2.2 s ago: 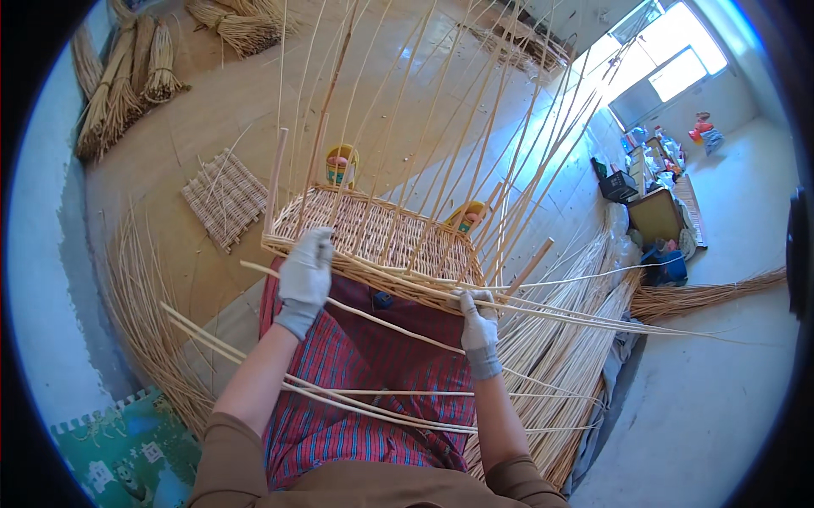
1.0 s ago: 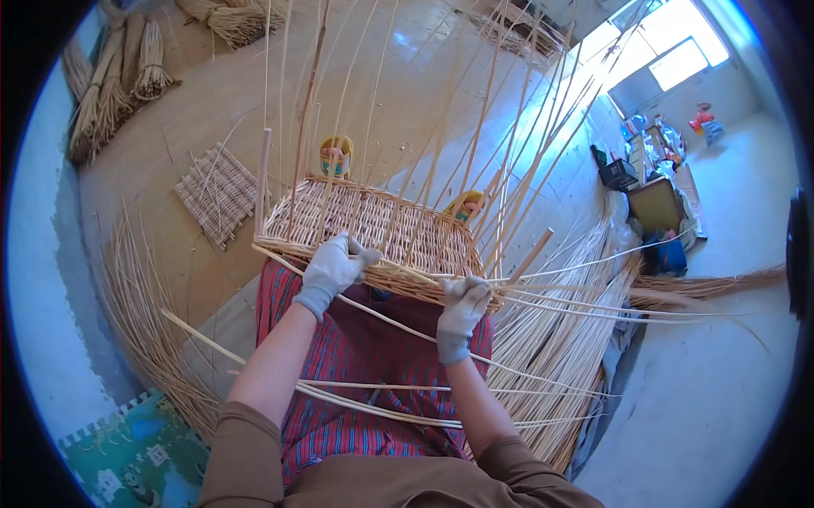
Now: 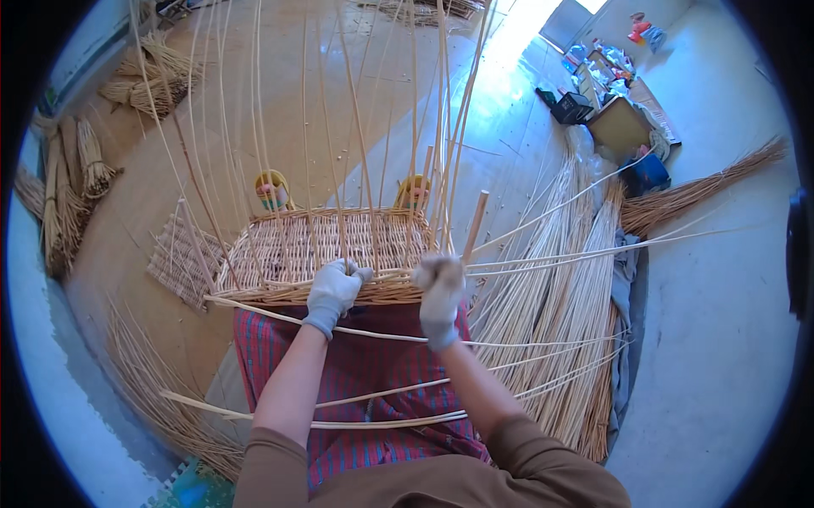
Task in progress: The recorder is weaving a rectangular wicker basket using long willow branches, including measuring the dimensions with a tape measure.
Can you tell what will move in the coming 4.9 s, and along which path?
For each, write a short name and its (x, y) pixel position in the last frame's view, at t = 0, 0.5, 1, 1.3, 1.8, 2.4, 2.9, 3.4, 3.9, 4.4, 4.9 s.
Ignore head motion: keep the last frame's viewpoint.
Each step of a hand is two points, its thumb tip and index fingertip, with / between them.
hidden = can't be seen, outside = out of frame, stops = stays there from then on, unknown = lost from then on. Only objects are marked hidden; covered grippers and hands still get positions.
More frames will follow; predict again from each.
rectangular wicker basket: (333, 258) (352, 261) (346, 262) (346, 262) (334, 261) (323, 257) (324, 257) (315, 252) (316, 258) (336, 251) (339, 253)
long willow branch: (509, 264) (546, 264) (535, 263) (537, 272) (509, 266) hidden hidden hidden hidden hidden hidden
long willow branch: (401, 338) (401, 338) (401, 338) (401, 338) (403, 326) (460, 289) (466, 263) (490, 260) (436, 260) (464, 253) (494, 261)
left hand: (366, 269)/(357, 283) (348, 255)/(340, 251) (404, 258)/(399, 273) (411, 262)/(403, 274) (319, 331)/(319, 315) (247, 292)/(244, 254) (289, 275)/(291, 278) (292, 271)/(292, 280) (297, 274)/(287, 274) (290, 260)/(279, 256) (338, 267)/(337, 279)
right hand: (439, 244)/(426, 230) (478, 265)/(474, 267) (428, 194)/(436, 165) (485, 248)/(495, 234) (372, 328)/(368, 316) (402, 287)/(412, 286) (406, 267)/(410, 267) (270, 147)/(272, 124) (422, 260)/(388, 267) (404, 259)/(408, 255) (385, 236)/(396, 218)

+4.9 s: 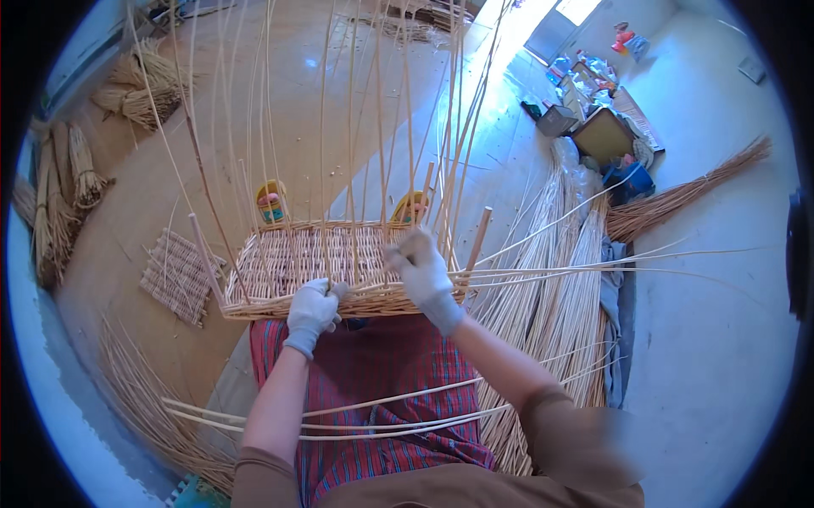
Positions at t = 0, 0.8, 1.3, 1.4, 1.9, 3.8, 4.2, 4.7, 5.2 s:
rectangular wicker basket: (341, 269) (340, 271) (344, 275) (346, 275) (337, 273) (365, 277) (354, 278) stops
long willow branch: (490, 273) (487, 275) (484, 283) (489, 278) (502, 279) (548, 287) (548, 287) hidden hidden
left hand: (341, 283)/(339, 294) (338, 277)/(333, 296) (346, 256)/(330, 260) (342, 251)/(327, 255) (387, 277)/(383, 287) (429, 309)/(450, 272) (410, 275)/(411, 255) (488, 216)/(473, 188) (210, 258)/(214, 264)
right hand: (388, 251)/(399, 234) (361, 191)/(386, 162) (439, 276)/(418, 283) (444, 276)/(432, 280) (401, 201)/(411, 163) (500, 245)/(513, 229) (444, 272)/(444, 252) (443, 260)/(460, 261) (456, 239)/(468, 243)

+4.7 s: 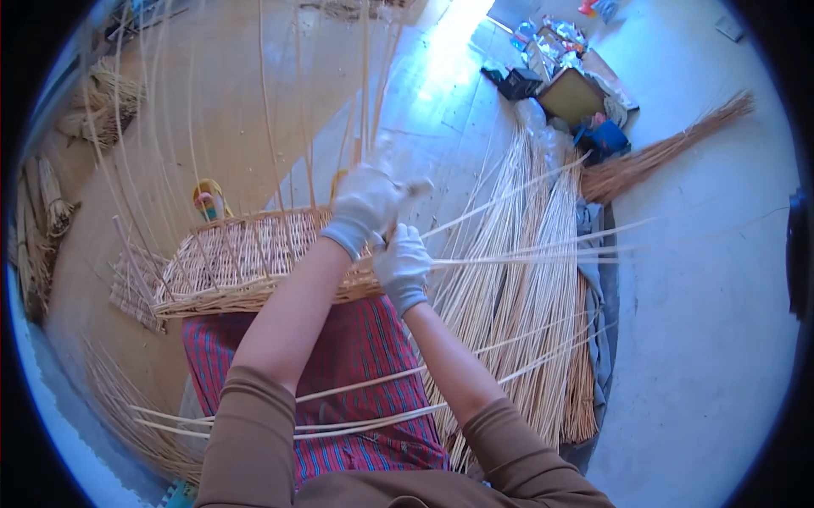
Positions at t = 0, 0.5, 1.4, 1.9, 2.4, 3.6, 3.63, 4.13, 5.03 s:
rectangular wicker basket: (273, 263) (273, 262) (272, 263) (276, 272) (276, 262) (253, 265) stops
long willow branch: (401, 373) (401, 373) (401, 373) (401, 373) (401, 373) (415, 266) (411, 268) (407, 265) (434, 236)
left hand: (407, 183)/(389, 154) (150, 265)/(156, 271) (173, 273)/(163, 266) (235, 300)/(227, 267) (277, 291)/(276, 262) (184, 311)/(178, 296) (185, 309)/(178, 294) (183, 310)/(178, 298) (210, 284)/(212, 294)
right hand: (372, 238)/(393, 237) (382, 213)/(399, 217) (378, 260)/(390, 224) (310, 301)/(307, 255) (301, 286)/(291, 263) (319, 279)/(325, 276) (317, 279)/(323, 278) (306, 281)/(312, 277) (164, 188)/(155, 148)

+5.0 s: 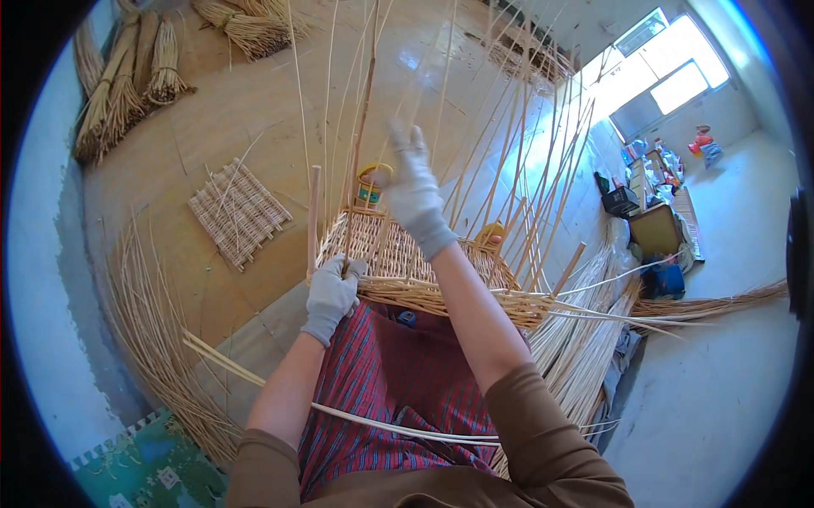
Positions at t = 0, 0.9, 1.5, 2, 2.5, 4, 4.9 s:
long willow branch: (547, 314) (541, 307) (507, 299) (534, 314) (563, 316) (568, 310) (577, 337)
left hand: (362, 265)/(356, 274) (367, 267)/(363, 275) (370, 271)/(360, 274) (367, 254)/(361, 247) (412, 276)/(403, 285) (467, 283)/(450, 278) (493, 296)/(479, 303)
right hand: (395, 161)/(411, 119) (410, 213)/(413, 190) (489, 281)/(460, 289) (495, 295)/(506, 292) (456, 182)/(474, 144) (541, 312)/(536, 304) (569, 304)/(578, 293)

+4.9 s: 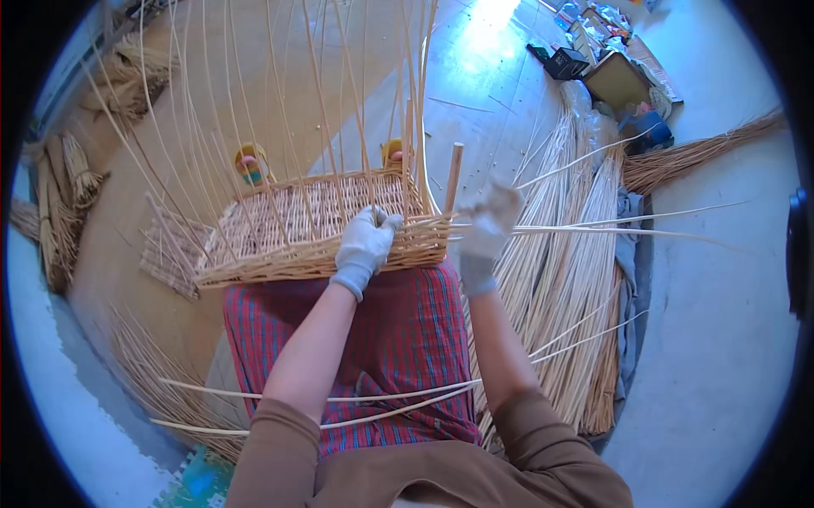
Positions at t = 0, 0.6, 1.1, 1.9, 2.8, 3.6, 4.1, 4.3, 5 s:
rectangular wicker basket: (324, 229) (320, 230) (320, 230) (319, 226) (339, 216) (332, 225) (330, 226) (330, 229) (330, 220)
long willow branch: (394, 395) (382, 304) (322, 448) (335, 460) (437, 214) (134, 378) (176, 408) (326, 264) (442, 204)
left hand: (397, 217)/(387, 231) (255, 347)/(255, 335) (174, 299)/(164, 283) (182, 238)/(209, 260) (221, 261)/(224, 243) (225, 279)/(208, 252) (178, 232)/(204, 255) (179, 233)/(202, 256) (240, 270)/(222, 254)
right hand: (486, 192)/(496, 174) (404, 314)/(397, 304) (205, 428)/(191, 413) (217, 401)/(214, 405) (322, 233)/(337, 233) (116, 371)/(120, 363) (160, 385)/(163, 373) (255, 238)/(249, 230) (324, 233)/(325, 222)

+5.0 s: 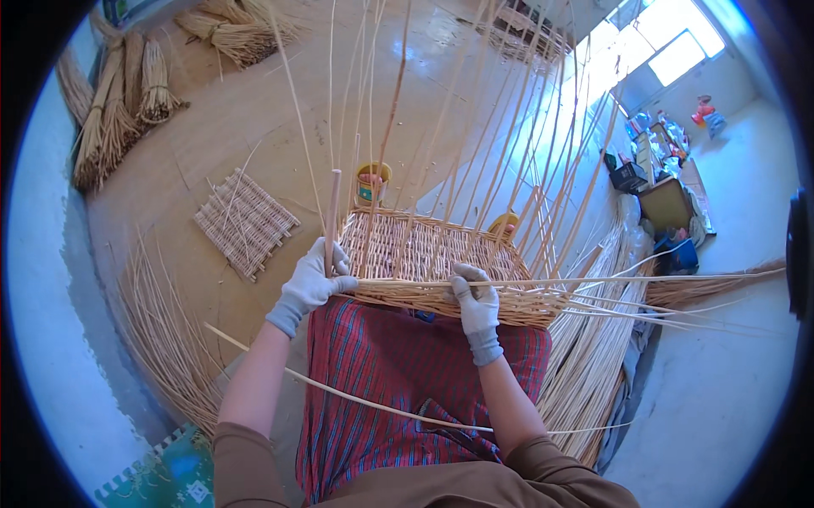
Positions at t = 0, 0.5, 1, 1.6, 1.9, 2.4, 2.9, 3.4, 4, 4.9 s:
rectangular wicker basket: (435, 264) (430, 267) (432, 267) (432, 264) (431, 268) (446, 271) (443, 270) (448, 273) stops
long willow branch: (521, 282) (486, 375) (506, 289) (549, 297) (569, 306) (565, 281) (583, 315) (578, 299) (591, 323) (601, 337)
left hand: (356, 284)/(340, 260) (360, 283)/(342, 261) (357, 270)/(339, 262) (405, 283)/(401, 279) (403, 269)/(397, 281) (414, 254)/(384, 240) (449, 268)/(435, 284) (452, 250)/(438, 239) (490, 281)/(479, 293) (533, 307)/(527, 292)
right hand: (454, 281)/(455, 271) (428, 336)/(425, 334) (426, 228)/(453, 189) (480, 288)/(491, 284) (449, 202)/(460, 169) (496, 282)/(496, 277) (497, 211)/(520, 178) (528, 290)/(536, 282) (540, 241)/(552, 218) (568, 307)/(576, 291)

